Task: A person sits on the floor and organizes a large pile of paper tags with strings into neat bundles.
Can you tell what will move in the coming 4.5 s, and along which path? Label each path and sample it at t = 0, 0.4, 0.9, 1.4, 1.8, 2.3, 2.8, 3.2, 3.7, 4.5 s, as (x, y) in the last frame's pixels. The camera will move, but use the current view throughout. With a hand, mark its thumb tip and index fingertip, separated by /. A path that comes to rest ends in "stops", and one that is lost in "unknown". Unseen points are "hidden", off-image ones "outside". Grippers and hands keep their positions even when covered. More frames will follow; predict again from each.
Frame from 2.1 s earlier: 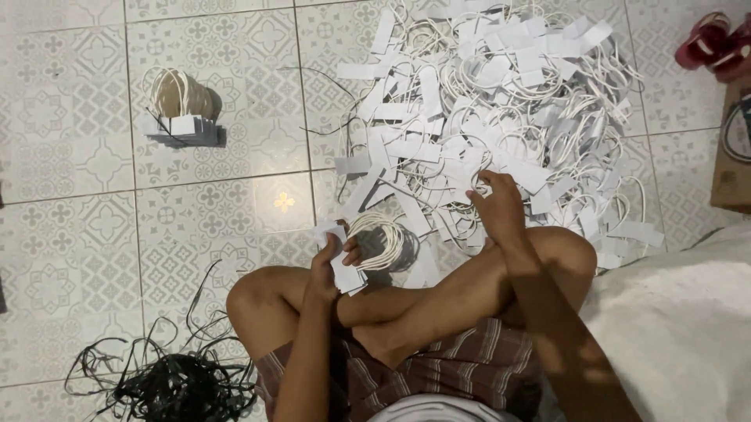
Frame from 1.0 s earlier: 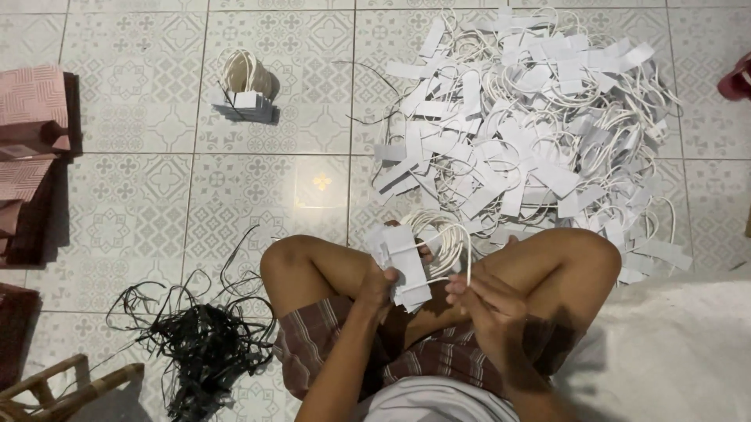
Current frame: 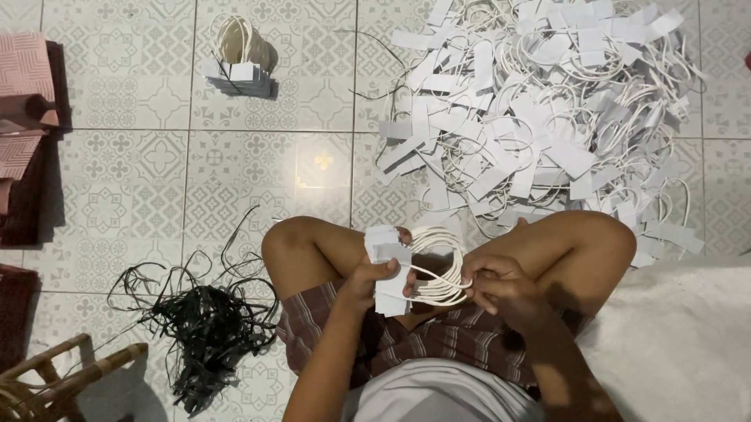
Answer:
bundle of white paper tags with string loops: (411, 268) (401, 258) (410, 265) (412, 270) (410, 266) (391, 245) (393, 246) (401, 261) (420, 274) (391, 265)
white paper tag with string loop: (413, 274) (425, 241) (409, 266) hidden hidden hidden hidden hidden hidden hidden
white paper tag with string loop: hidden hidden hidden hidden hidden (471, 172) (459, 153) (448, 254) (422, 278) hidden
left hand: (399, 263)/(408, 242) (384, 224)/(394, 233) (399, 258)/(412, 244) (392, 267)/(402, 250) (390, 258)/(403, 234) (375, 236)/(385, 224) (371, 230)/(378, 241) (383, 237)/(406, 247) (403, 276)/(411, 248) (363, 260)/(372, 262)
right hand: (472, 277)/(464, 276) (501, 257)/(488, 254) (470, 270)/(446, 275) (452, 250)/(457, 221) (448, 246)/(447, 223) (476, 179)/(474, 171) (503, 151)/(502, 149) (492, 225)/(484, 217) (443, 267)/(460, 219) (440, 238)/(431, 220)

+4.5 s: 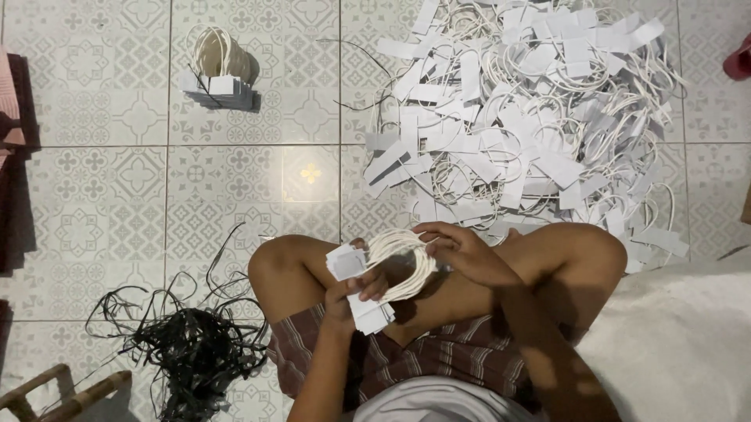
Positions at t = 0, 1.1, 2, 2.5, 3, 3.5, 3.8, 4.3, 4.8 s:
bundle of white paper tags with string loops: (377, 278) (337, 232) (343, 246) (392, 261) (394, 297) (392, 306) (399, 312) (415, 310) (405, 285)
white paper tag with string loop: hidden (400, 141) (407, 188) (396, 269) hidden hidden hidden hidden hidden
left hand: (347, 276)/(356, 276) (303, 219)/(318, 229) (314, 227)/(328, 241) (345, 261)/(366, 227) (374, 312)/(386, 277) (381, 318)/(390, 282) (398, 341)/(400, 290) (419, 342)/(415, 293) (407, 291)/(405, 282)
right hand: (425, 247)/(416, 228) (393, 117)/(395, 101) (442, 171)/(439, 163) (455, 255)/(459, 231) (431, 284)/(446, 250) (428, 287)/(421, 258) (441, 282)/(426, 258) (457, 275)/(430, 260) (432, 264)/(421, 245)

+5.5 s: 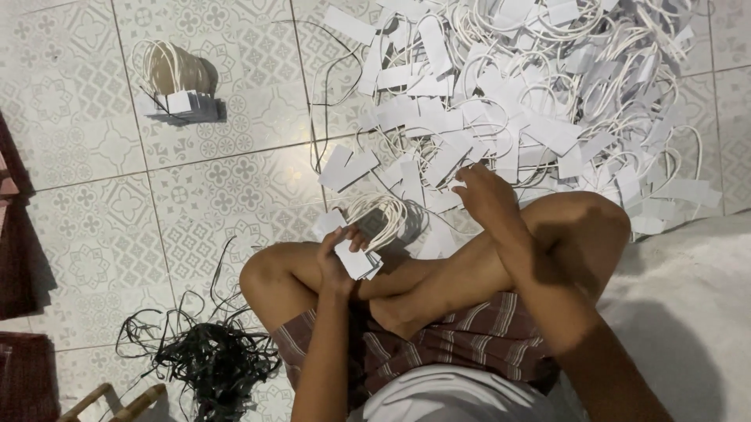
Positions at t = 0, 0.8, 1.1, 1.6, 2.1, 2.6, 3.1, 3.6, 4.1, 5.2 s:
bundle of white paper tags with string loops: (361, 236) (366, 237) (369, 240) (375, 256) (382, 281) (402, 300) (405, 295) (337, 241) (343, 244) (367, 270)
white paper tag with string loop: (451, 195) (452, 205) (428, 248) (371, 272) hidden hidden hidden hidden hidden hidden
white paper tag with string loop: hidden hidden hidden hidden hidden hidden hidden (463, 193) (449, 193) (373, 275)
left hand: (338, 226)/(344, 234) (349, 225)/(355, 233) (347, 229)/(365, 234) (337, 288)/(357, 229) (385, 298)/(374, 251) (418, 347)/(410, 287) (419, 352)/(421, 280) (306, 232)/(318, 228) (318, 238)/(327, 242) (346, 288)/(320, 230)
right hand: (455, 190)/(458, 179) (464, 181)/(460, 173) (441, 233)/(435, 210) (400, 294)/(399, 246) (404, 268)/(439, 237) (412, 265)/(415, 260) (420, 253)/(415, 251) (483, 176)/(479, 161) (478, 188)/(476, 187) (409, 274)/(416, 230)

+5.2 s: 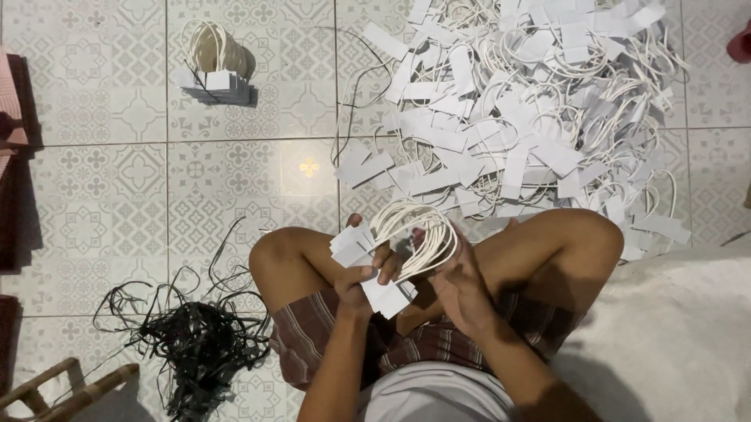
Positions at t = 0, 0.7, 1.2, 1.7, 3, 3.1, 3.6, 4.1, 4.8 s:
bundle of white paper tags with string loops: (393, 256) (419, 250) (400, 250) (405, 283) (431, 358) (433, 357) (445, 349) (441, 327) (432, 311)
left hand: (370, 270)/(352, 213) (391, 250)/(394, 211) (408, 200)/(360, 167) (400, 231)/(371, 234) (406, 408)/outside (412, 408)/outside (411, 420)/outside (407, 396)/(408, 396) (424, 382)/(398, 351)
right hand: (436, 261)/(441, 224) (459, 238)/(450, 256) (375, 300)/(388, 290) (389, 328)/(391, 323) outside outside outside (460, 396)/(472, 401) (453, 415)/(455, 369)

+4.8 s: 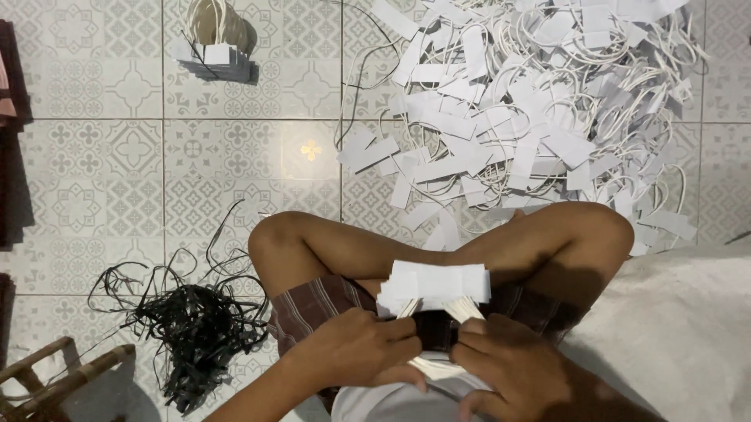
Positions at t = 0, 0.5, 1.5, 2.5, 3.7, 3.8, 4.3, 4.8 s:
bundle of white paper tags with string loops: (437, 308) (437, 321) (439, 329) (443, 327) (413, 281) (414, 284) (446, 296) (459, 287)
left hand: (427, 381)/(400, 348) (433, 386)/(402, 361) (425, 382)/(400, 366) (437, 355)/(400, 361) (378, 309)/(404, 226) (379, 308)/(410, 231) (456, 372)/(460, 290) (480, 337)/(482, 294)
right hand: (456, 414)/(458, 367) (452, 394)/(467, 374) (462, 389)/(475, 376) (464, 355)/(475, 364) (460, 253)/(467, 281) (456, 256)/(463, 285) (447, 264)/(438, 258) (437, 234)/(446, 245)

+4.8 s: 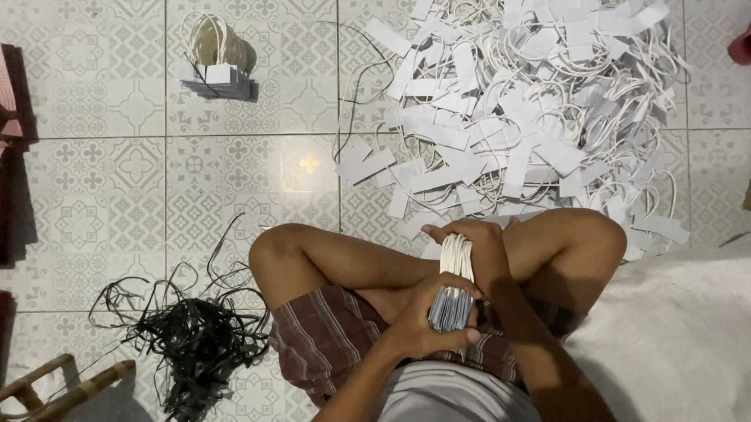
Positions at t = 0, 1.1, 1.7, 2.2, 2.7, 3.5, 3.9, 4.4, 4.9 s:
bundle of white paper tags with string loops: (453, 291) (432, 304) (440, 366) (431, 354) (429, 342) (429, 312) (433, 259) (429, 260) (422, 271)
left hand: (474, 339)/(475, 297) (354, 297)/(437, 277) (423, 413)/(454, 386) (407, 403)/(415, 411) (422, 406)/(399, 399) (430, 377)/(404, 356) (427, 319)/(406, 302) (429, 309)/(407, 294) (352, 309)/(385, 245)
right hand: (431, 240)/(440, 250) (434, 250)/(436, 252) (477, 376)/(466, 370) (479, 415)/(488, 420) (466, 407)/(480, 402) (450, 372)/(465, 357) (456, 328)/(466, 303) (445, 313)/(458, 302) (468, 263)/(470, 237)

